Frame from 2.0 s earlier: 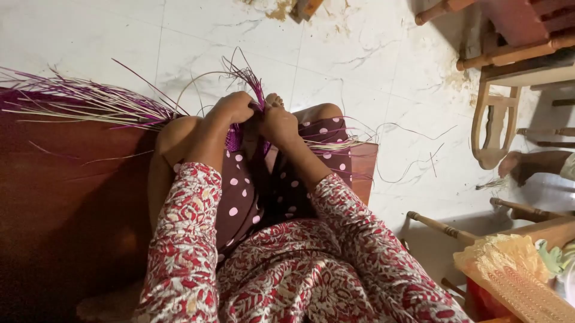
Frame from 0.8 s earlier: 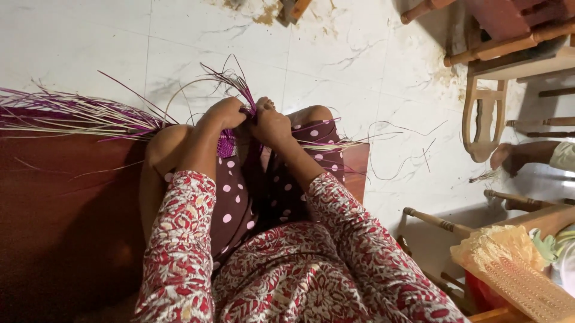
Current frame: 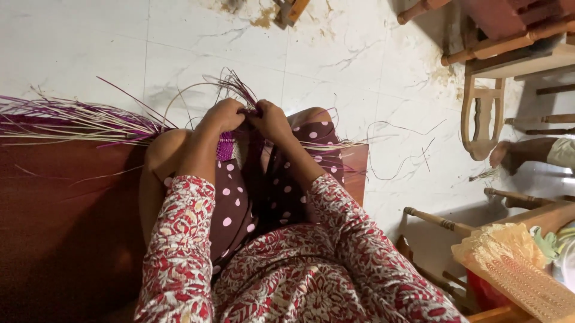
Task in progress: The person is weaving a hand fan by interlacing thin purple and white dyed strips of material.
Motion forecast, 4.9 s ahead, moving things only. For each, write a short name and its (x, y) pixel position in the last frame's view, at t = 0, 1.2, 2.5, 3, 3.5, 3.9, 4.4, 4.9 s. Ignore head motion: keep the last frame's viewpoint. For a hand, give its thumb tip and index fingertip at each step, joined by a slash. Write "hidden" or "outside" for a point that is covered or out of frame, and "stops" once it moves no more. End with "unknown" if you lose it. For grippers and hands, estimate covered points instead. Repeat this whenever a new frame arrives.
left hand: (241, 118)/(243, 120) (244, 120)/(246, 120) (247, 120)/(247, 120) (247, 114)/(249, 116) (254, 106)/(252, 104) (233, 86)/(235, 87) (230, 78)/(228, 82) (270, 34)/(265, 31)
right hand: (250, 119)/(255, 113) (245, 128)/(251, 127) (256, 115)/(261, 120) (257, 109)/(263, 106) (233, 135)/(234, 135) (244, 154)/(248, 130) (246, 121)/(260, 111) (291, 108)/(284, 96)

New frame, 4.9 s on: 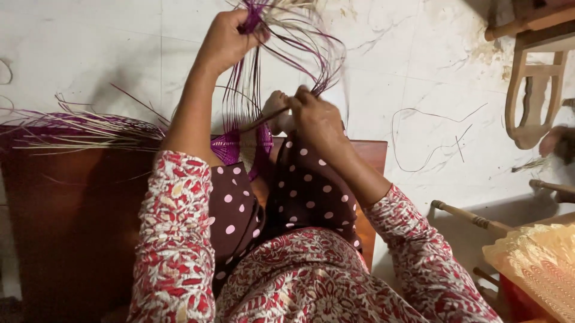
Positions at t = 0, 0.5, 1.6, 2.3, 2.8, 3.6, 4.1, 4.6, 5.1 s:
left hand: (271, 33)/(267, 30) (181, 16)/(189, 10) (245, 121)/(223, 103) (237, 90)/(235, 91) (219, 94)/(214, 90) (242, 125)/(235, 126) (201, 73)/(178, 59) (219, 122)/(217, 122) (225, 125)/(224, 124)
right hand: (296, 112)/(289, 99) (323, 207)/(317, 204) (262, 124)/(257, 118) (262, 123)/(258, 118) (268, 105)/(265, 109) (260, 122)/(256, 115) stops

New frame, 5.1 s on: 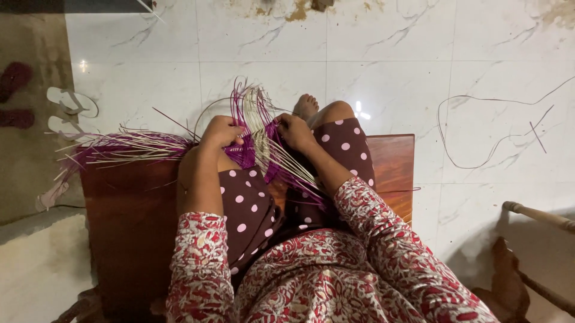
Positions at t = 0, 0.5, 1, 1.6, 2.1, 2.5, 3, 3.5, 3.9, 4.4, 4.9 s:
left hand: (243, 131)/(243, 130) (256, 128)/(252, 126) (263, 126)/(256, 123) (229, 84)/(204, 76) (244, 129)/(241, 129) (245, 125)/(247, 125) (253, 132)/(251, 137) (260, 130)/(254, 134) (232, 91)/(216, 81) (275, 124)/(281, 122) (287, 45)/(292, 23)
right hand: (277, 126)/(274, 122) (278, 128)/(274, 123) (277, 127)/(274, 122) (277, 126)/(274, 121) (277, 127)/(274, 122) (277, 127)/(273, 122) (278, 128)/(275, 123) (277, 128)/(275, 123) (277, 127)/(274, 123) (279, 122)/(274, 119) (275, 114)/(275, 120)

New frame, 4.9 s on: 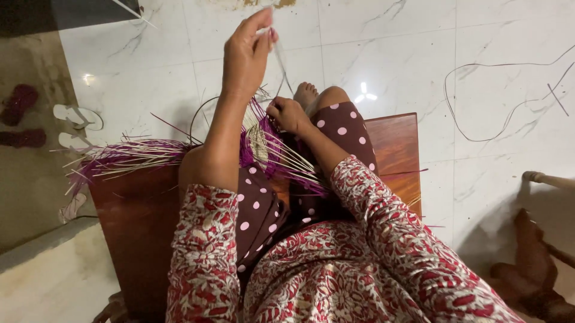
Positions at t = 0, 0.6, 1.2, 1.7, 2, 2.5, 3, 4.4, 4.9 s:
left hand: (268, 34)/(270, 10) (263, 108)/(255, 110) (285, 65)/(295, 53) (269, 105)/(261, 110) (270, 107)/(260, 113) (277, 72)/(282, 60) (263, 110)/(258, 116) (122, 93)/(98, 87) (257, 119)/(254, 120)

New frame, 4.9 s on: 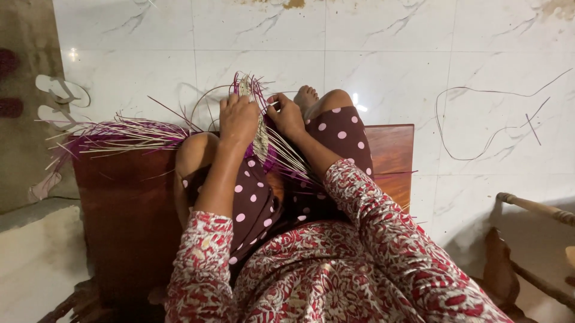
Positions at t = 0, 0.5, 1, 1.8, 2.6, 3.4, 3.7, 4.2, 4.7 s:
left hand: (260, 113)/(256, 114) (102, 152)/(99, 160) (255, 111)/(254, 103) (228, 126)/(231, 129) (212, 121)/(214, 117) (224, 120)/(229, 126) (222, 125)/(227, 128) (229, 129)/(235, 134) (228, 132)/(237, 134)
right hand: (269, 108)/(269, 103) (273, 104)/(270, 100) (267, 106)/(266, 97) (271, 105)/(268, 98) (260, 108)/(261, 104) (244, 116)/(246, 115) (243, 120)/(242, 116) (231, 112)/(245, 115) (223, 59)/(221, 68)

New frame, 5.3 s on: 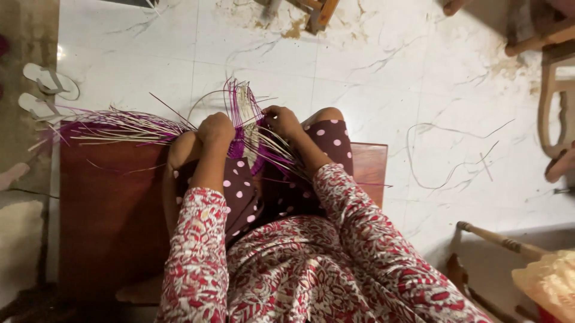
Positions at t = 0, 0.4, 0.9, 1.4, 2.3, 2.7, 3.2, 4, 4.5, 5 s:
left hand: (225, 129)/(226, 132) (225, 129)/(227, 131) (225, 131)/(226, 131) (226, 126)/(227, 127) (222, 125)/(227, 130) (223, 124)/(229, 128) (225, 127)/(228, 129) (220, 131)/(222, 131) (226, 122)/(227, 125) (160, 153)/(165, 148)
right hand: (264, 119)/(261, 113) (266, 120)/(264, 114) (268, 124)/(267, 116) (289, 123)/(288, 109) (272, 127)/(276, 117) (274, 133)/(273, 118) stops

